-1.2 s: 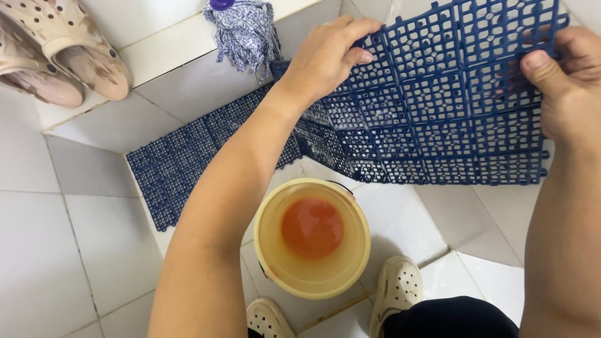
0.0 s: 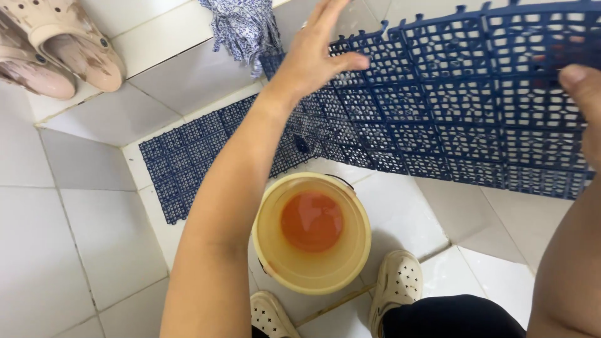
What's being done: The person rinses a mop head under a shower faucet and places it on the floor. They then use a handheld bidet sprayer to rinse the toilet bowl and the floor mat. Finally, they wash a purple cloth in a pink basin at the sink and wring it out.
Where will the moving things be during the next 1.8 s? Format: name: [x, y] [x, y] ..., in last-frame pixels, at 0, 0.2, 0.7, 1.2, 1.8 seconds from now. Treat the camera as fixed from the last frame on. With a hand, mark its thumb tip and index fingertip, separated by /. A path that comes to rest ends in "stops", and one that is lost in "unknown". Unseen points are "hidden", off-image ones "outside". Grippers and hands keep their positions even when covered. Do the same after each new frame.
blue plastic grid floor mat: [380, 111] [370, 101] [299, 114] [283, 116] [350, 117]
left hand: [361, 62]/outside [344, 70]/[335, 42] [295, 89]/[287, 82] [282, 92]/[277, 87] [368, 94]/[368, 88]
right hand: [563, 71]/[556, 69] [585, 81]/[573, 81] [456, 87]/[476, 73] [351, 95]/[356, 61] [414, 114]/[417, 101]

